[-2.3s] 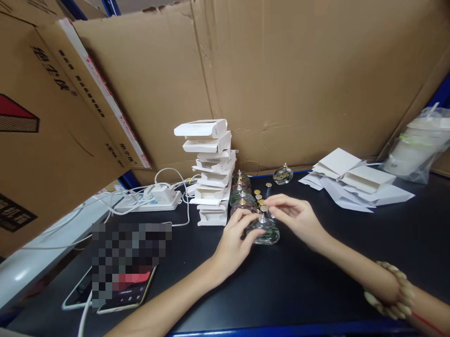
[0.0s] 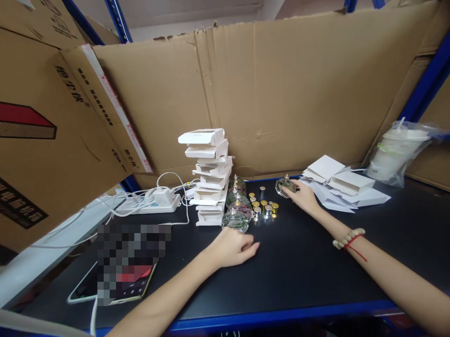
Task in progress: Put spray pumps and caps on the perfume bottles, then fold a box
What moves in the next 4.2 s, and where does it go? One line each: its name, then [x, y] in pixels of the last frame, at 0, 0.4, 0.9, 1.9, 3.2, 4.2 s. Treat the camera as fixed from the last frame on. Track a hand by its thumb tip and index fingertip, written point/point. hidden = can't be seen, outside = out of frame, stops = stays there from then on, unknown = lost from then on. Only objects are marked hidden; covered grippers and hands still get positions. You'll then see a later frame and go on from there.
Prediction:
yellowish glass perfume bottle: [285, 187] [286, 198] [253, 233] [252, 241] [249, 242] [253, 240]
left hand: [256, 243]/[241, 254] [261, 241]/[258, 226] [263, 256]/[248, 241] [257, 252]/[244, 250] stops
right hand: [283, 187]/[285, 184] [283, 199]/[281, 191] [260, 252]/[252, 233] [261, 217]/[266, 209] [269, 212]/[268, 209] [267, 214]/[261, 206]

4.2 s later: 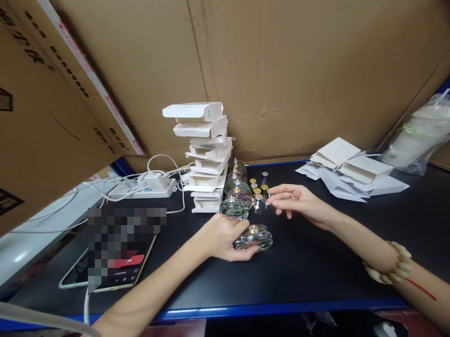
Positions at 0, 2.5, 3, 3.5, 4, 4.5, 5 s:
yellowish glass perfume bottle: [254, 239] [251, 237] [251, 237] [249, 236] [255, 232] [269, 238] [267, 239]
small gold spray pump head: [277, 204] [277, 204] [277, 204] [276, 205] [276, 206] [272, 209] [269, 214]
left hand: [258, 246]/[244, 239] [256, 245]/[238, 237] [256, 245]/[237, 238] [256, 245]/[238, 238] [258, 238]/[250, 224] [270, 247]/[261, 234] [267, 245]/[256, 234]

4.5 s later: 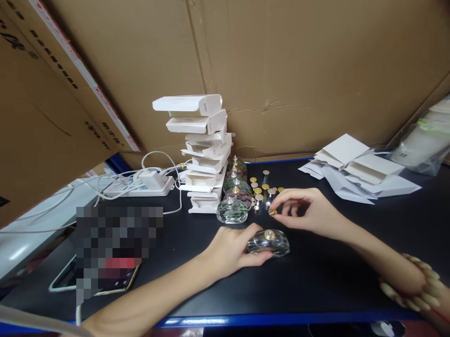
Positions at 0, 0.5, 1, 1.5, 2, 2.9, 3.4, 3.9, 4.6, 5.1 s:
yellowish glass perfume bottle: [269, 243] [267, 243] [263, 235] [263, 235] [265, 236] [265, 235] [265, 238] [263, 239] [261, 238] [265, 240]
small gold spray pump head: [273, 213] [270, 219] [266, 212] [263, 223] [264, 223] [265, 221] [266, 220] [265, 220] hidden hidden
tall gold bottle cap: [281, 191] [281, 191] [281, 191] [281, 191] [281, 191] [281, 191] [281, 188] [274, 193] [266, 223] [266, 224]
left hand: [270, 253]/[261, 239] [267, 252]/[255, 239] [263, 239]/[251, 231] [263, 240]/[251, 233] [264, 239]/[250, 234] [263, 240]/[252, 233] [264, 241]/[252, 234] [264, 241]/[251, 235] [263, 242]/[254, 231] [259, 244]/[258, 229]
right hand: [273, 218]/[270, 212] [269, 222]/[269, 219] [266, 217]/[265, 215] [263, 229]/[263, 226] [266, 229]/[262, 226] [279, 203]/[269, 197] [282, 191]/[277, 186] [279, 196]/[273, 188] [269, 229]/[261, 219] [261, 249]/[256, 210]

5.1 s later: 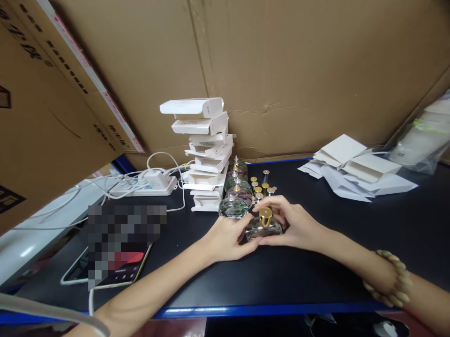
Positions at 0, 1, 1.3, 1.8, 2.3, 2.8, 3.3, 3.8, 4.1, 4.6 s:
yellowish glass perfume bottle: [264, 230] [326, 166] [314, 178] [298, 174] [293, 169] stops
green glass perfume bottle: [234, 208] [234, 208] [234, 208] [234, 208] [234, 208] [234, 211] [241, 219] [254, 223] stops
tall gold bottle cap: [266, 217] [332, 157] [321, 164] [302, 159] [297, 155] stops
left hand: [259, 238]/[258, 224] [245, 221]/[230, 235] [239, 216]/[228, 231] [229, 211]/[219, 226] [218, 199]/[212, 209] [237, 212]/[219, 210] [242, 221]/[233, 219] [253, 234]/[249, 222] [257, 236]/[256, 220] [258, 237]/[259, 215]
right hand: [261, 242]/[256, 205] [300, 166]/[307, 164] [302, 172]/[307, 168] [295, 177]/[301, 165] [292, 182]/[289, 174] [288, 182]/[280, 181] [268, 206]/[263, 206] [267, 202]/[261, 200] [263, 216]/[253, 215] [262, 217]/[254, 217]

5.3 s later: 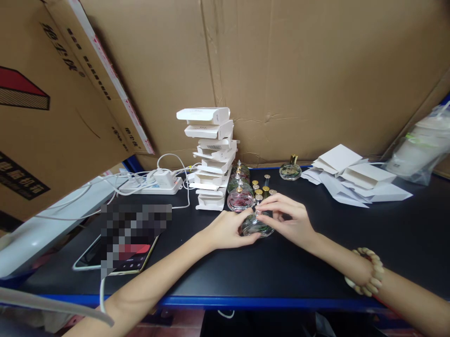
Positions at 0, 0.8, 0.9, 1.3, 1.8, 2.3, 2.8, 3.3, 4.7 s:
left hand: [257, 235]/[257, 217] [257, 236]/[258, 217] [258, 236]/[258, 218] [259, 239]/[253, 222] [259, 236]/[253, 221] [258, 236]/[254, 222] [258, 236]/[252, 219] [257, 233]/[253, 215] [260, 215]/[259, 211]
right hand: [260, 217]/[257, 212] [261, 218]/[257, 214] [261, 219]/[257, 214] [262, 219]/[257, 212] [262, 218]/[256, 213] [262, 218]/[257, 213] [272, 199]/[267, 190] [275, 194]/[270, 188] [273, 200]/[268, 194]

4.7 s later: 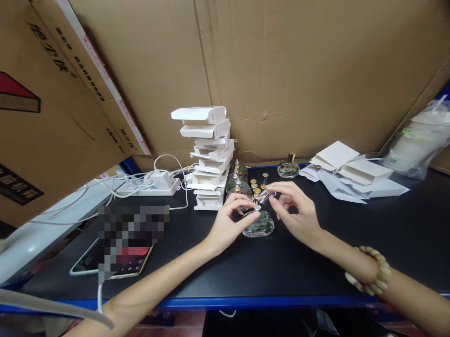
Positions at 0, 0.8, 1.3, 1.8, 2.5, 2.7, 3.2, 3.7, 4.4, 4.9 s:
green glass perfume bottle: [258, 225] [257, 224] [257, 224] [258, 224] [257, 224] [257, 224] [256, 223] [256, 222] [283, 176] [293, 178]
tall silver bottle cap: [264, 196] [267, 194] [266, 194] [264, 198] [264, 197] [261, 204] [256, 212] [255, 205] [298, 159] [295, 165]
left hand: [258, 214]/[257, 210] [267, 235]/[263, 214] [262, 226]/[259, 210] [257, 212]/[257, 208] [262, 221]/[256, 212] [263, 223]/[258, 210] [266, 235]/[264, 212] [259, 232]/[256, 202] [247, 230]/[257, 218] [257, 244]/[265, 238]
right hand: [271, 199]/[266, 192] [275, 198]/[269, 192] [276, 199]/[270, 192] [272, 201]/[266, 194] [274, 199]/[267, 193] [268, 206]/[260, 199] [261, 217]/[253, 210] [257, 238]/[248, 196] [285, 175]/[286, 172] [290, 178]/[292, 172]

